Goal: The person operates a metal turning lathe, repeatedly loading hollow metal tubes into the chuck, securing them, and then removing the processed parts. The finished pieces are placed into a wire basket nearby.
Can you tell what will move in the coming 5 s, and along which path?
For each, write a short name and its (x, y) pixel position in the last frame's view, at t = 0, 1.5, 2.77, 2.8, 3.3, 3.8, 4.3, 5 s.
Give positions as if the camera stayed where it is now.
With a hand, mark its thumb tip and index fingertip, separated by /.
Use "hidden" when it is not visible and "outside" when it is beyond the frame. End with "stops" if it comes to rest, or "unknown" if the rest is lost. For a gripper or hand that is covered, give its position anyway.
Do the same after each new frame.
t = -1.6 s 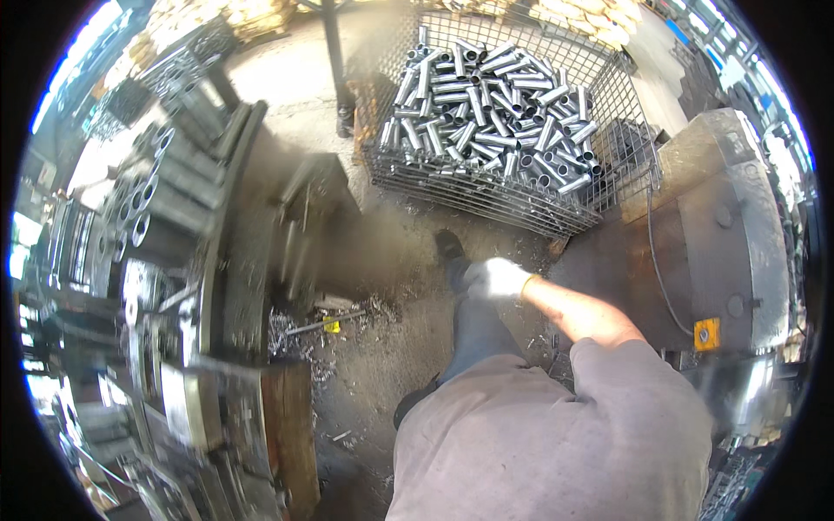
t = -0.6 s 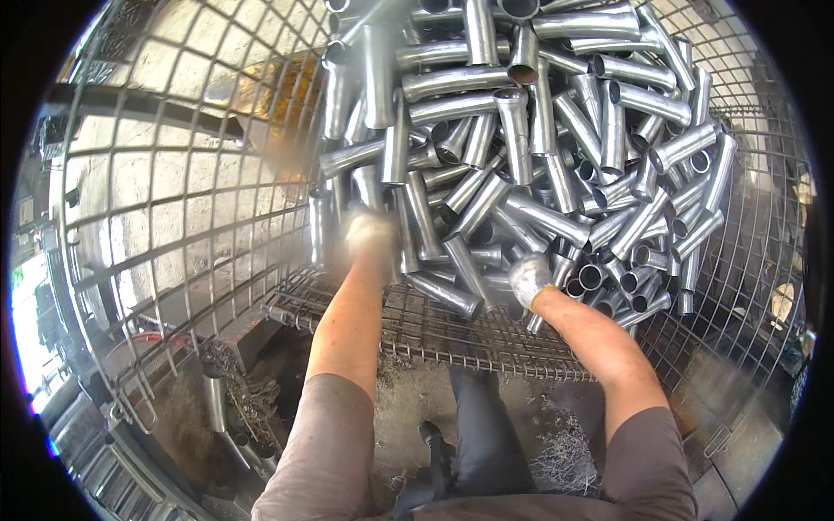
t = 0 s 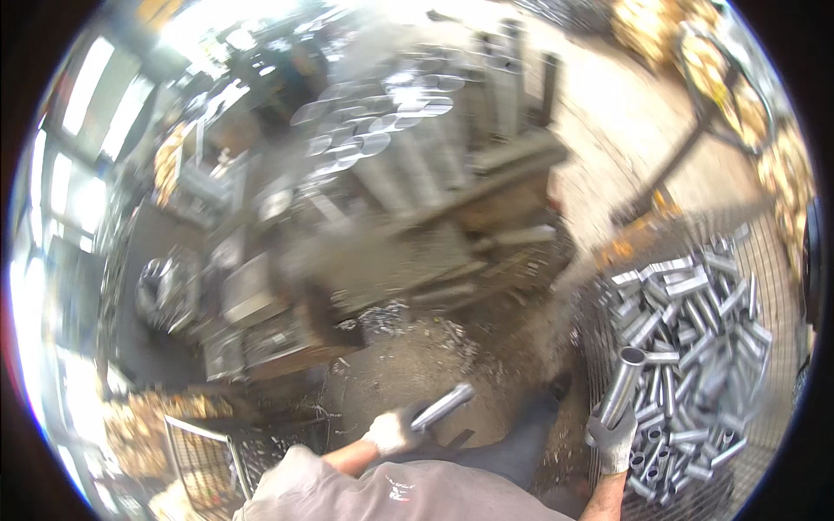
hollow steel tube: (442, 408) (181, 340) (181, 340) (181, 340) (183, 338) (182, 366) (127, 341) (188, 269)
hollow steel tube: hidden (163, 273) (181, 373) (183, 376) (187, 356) stops
steel split sleeve half: hidden hidden (214, 383) (214, 384) (206, 368) (174, 364) (142, 360) hidden
steel split sleeve half: hidden hidden (216, 357) (216, 357) (216, 357) (210, 356) (127, 344) hidden
left hand: (430, 431)/(429, 405) (154, 292)/(140, 281) (208, 372)/(216, 366) (207, 374)/(214, 368) (207, 334)/(190, 317) (170, 355)/(185, 343) (179, 325)/(197, 310) (193, 413)/(202, 410)
right hand: (595, 421)/(608, 399) (201, 272)/(212, 265) (230, 399)/(244, 383) (232, 401)/(244, 384) (241, 360)/(248, 343) (222, 365)/(227, 357) (143, 368)/(140, 336) (195, 281)/(204, 265)

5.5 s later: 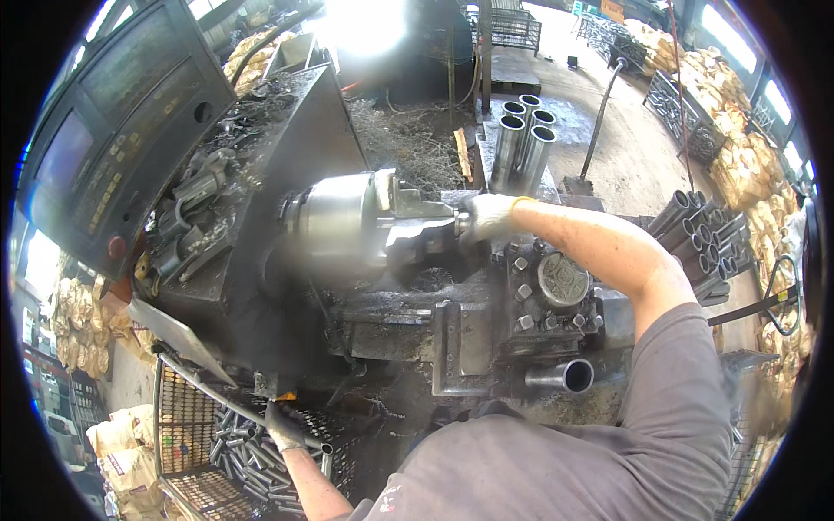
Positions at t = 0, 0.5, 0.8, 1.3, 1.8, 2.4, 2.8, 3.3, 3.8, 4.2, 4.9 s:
hollow steel tube: (560, 378) (560, 378) (560, 378) (551, 376) outside outside hidden hidden hidden hidden hidden
left hand: (268, 398)/(278, 402) (162, 217)/(132, 189) (187, 270)/(153, 248) (423, 487)/(413, 481) outside outside outside unknown
right hand: (467, 242)/(471, 221) (635, 311)/(634, 287) (636, 360)/(639, 338) (533, 383)/(542, 365) outside outside unknown

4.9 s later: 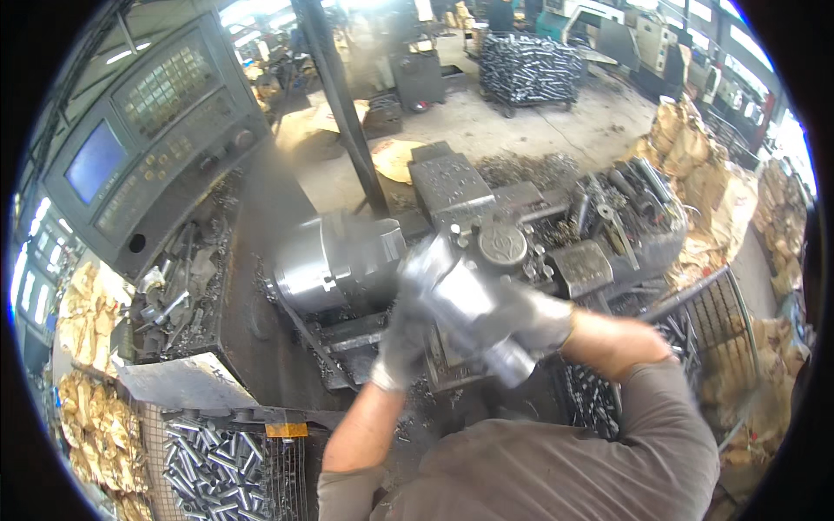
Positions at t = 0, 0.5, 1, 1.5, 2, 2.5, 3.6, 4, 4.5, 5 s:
hollow steel tube: (529, 329) (529, 329) (529, 329) (398, 397) (390, 296) (420, 236) (409, 236) (409, 236) (409, 236) hidden
hollow steel tube: (469, 310) (482, 380) hidden hidden hidden hidden hidden hidden hidden hidden
steel split sleeve half: (450, 319) (428, 385) (437, 386) (427, 365) (413, 333) hidden hidden hidden hidden hidden
steel split sleeve half: (469, 294) (523, 362) (523, 362) (432, 368) (350, 265) hidden hidden hidden hidden hidden
left hand: (441, 314)/(432, 273) (418, 360)/(438, 353) (416, 356)/(442, 351) (385, 365)/(398, 365) (426, 305)/(423, 292) (358, 409)/(353, 402) (287, 452)/(296, 450) (242, 260)/(213, 235) (300, 257)/(281, 233) outside
right hand: (472, 332)/(452, 323) (500, 416)/(503, 403) (572, 345)/(587, 304) (451, 367)/(458, 345) (414, 351)/(407, 285) (448, 251)/(431, 231) (430, 220)/(426, 194) (488, 357)/(478, 341) (478, 399)/(467, 383) (408, 514)/(396, 506)

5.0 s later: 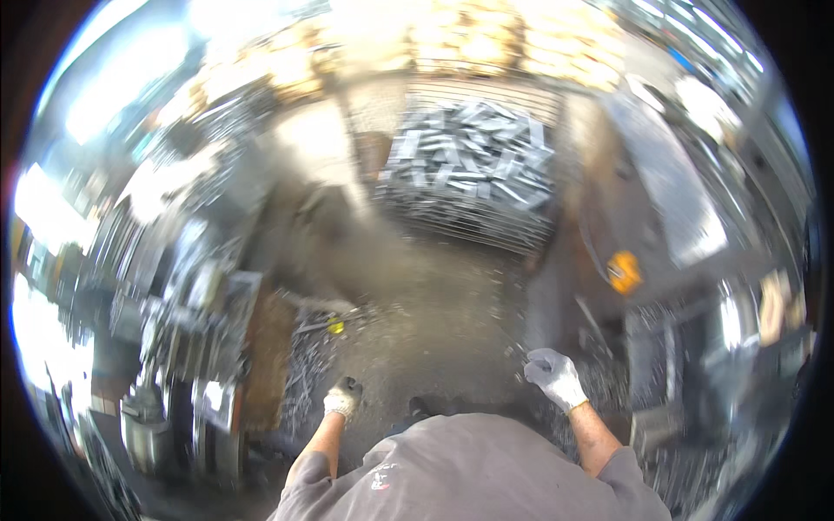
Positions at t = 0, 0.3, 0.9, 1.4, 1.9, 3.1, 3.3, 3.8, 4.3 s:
hollow steel tube: hidden (153, 381) (153, 381) (153, 381) (153, 381) (135, 358) (163, 405) (234, 413) (216, 360)
steel split sleeve half: hidden hidden hidden hidden hidden (144, 353) (176, 411) (234, 442) (224, 446)
steel split sleeve half: hidden hidden hidden hidden hidden (147, 342) (182, 394) (199, 402) (216, 410)
left hand: (360, 384)/(352, 381) (283, 464)/(290, 462) outside (280, 486)/(282, 482) (295, 496)/(296, 496) (138, 419)/(127, 422) (168, 417)/(167, 414) (218, 448)/(218, 430) (204, 458)/(208, 428)
right hand: (526, 367)/(529, 355) (361, 378)/(360, 366) (259, 357)/(255, 352) (150, 367)/(139, 352) (102, 330)/(95, 319) (149, 341)/(141, 329) (177, 411)/(190, 398) (256, 423)/(257, 411) (225, 344)/(220, 337)

